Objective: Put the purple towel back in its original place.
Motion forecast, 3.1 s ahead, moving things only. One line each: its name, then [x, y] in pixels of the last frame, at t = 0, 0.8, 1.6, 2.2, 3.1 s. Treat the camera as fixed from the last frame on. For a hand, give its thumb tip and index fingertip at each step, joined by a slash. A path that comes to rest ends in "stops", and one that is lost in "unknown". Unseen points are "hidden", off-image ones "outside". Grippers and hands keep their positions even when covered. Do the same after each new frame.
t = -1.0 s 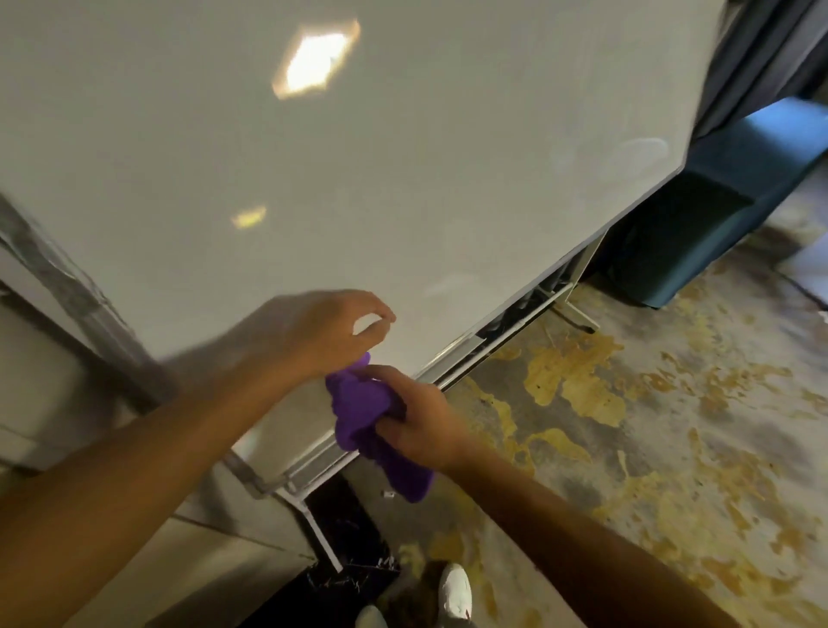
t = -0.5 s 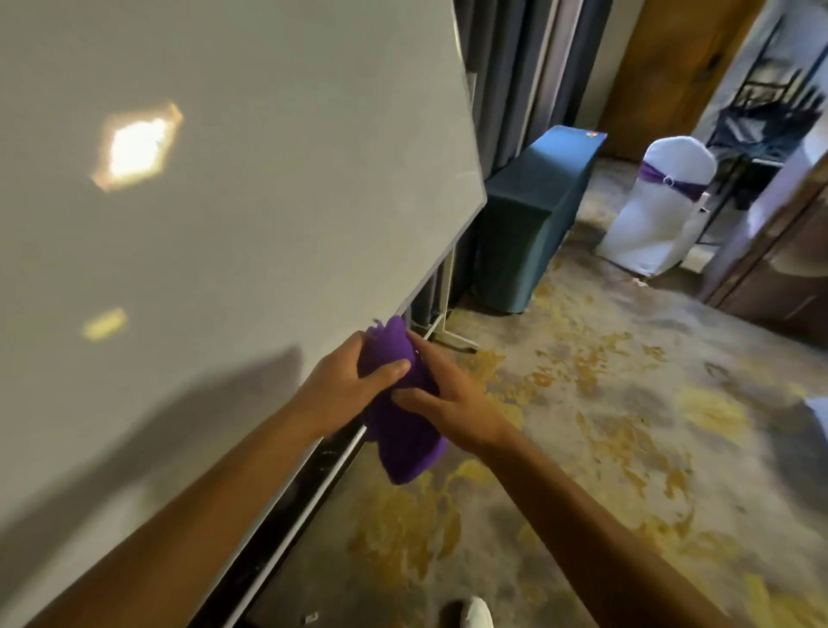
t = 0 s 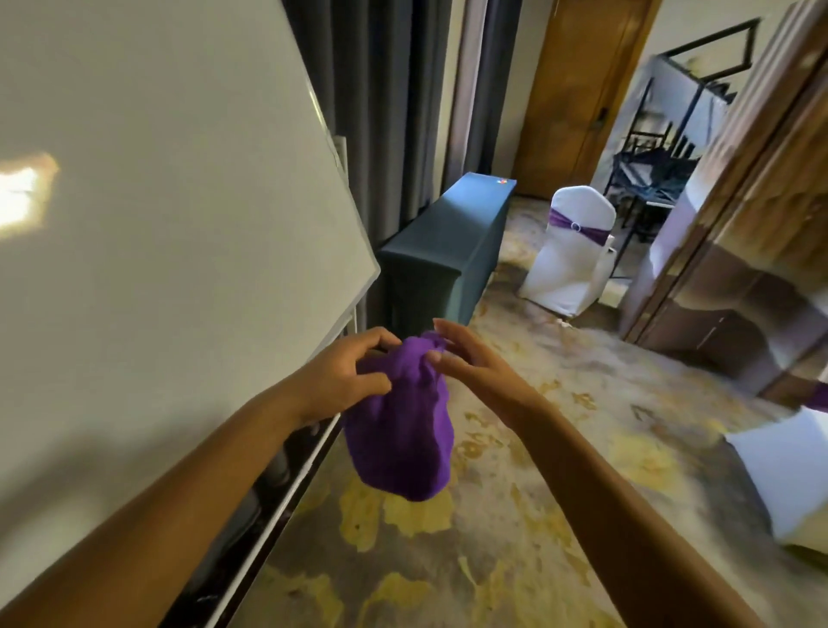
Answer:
purple towel: [402, 421] [478, 256] [471, 233] [451, 240] [445, 240]
left hand: [395, 382]/[411, 356] [466, 234]/[472, 226] [453, 226]/[451, 229] [435, 242]/[429, 243] [439, 242]/[427, 246]
right hand: [426, 359]/[434, 326] [496, 248]/[494, 242] [478, 219]/[477, 219] [452, 224]/[450, 228] [446, 236]/[438, 239]

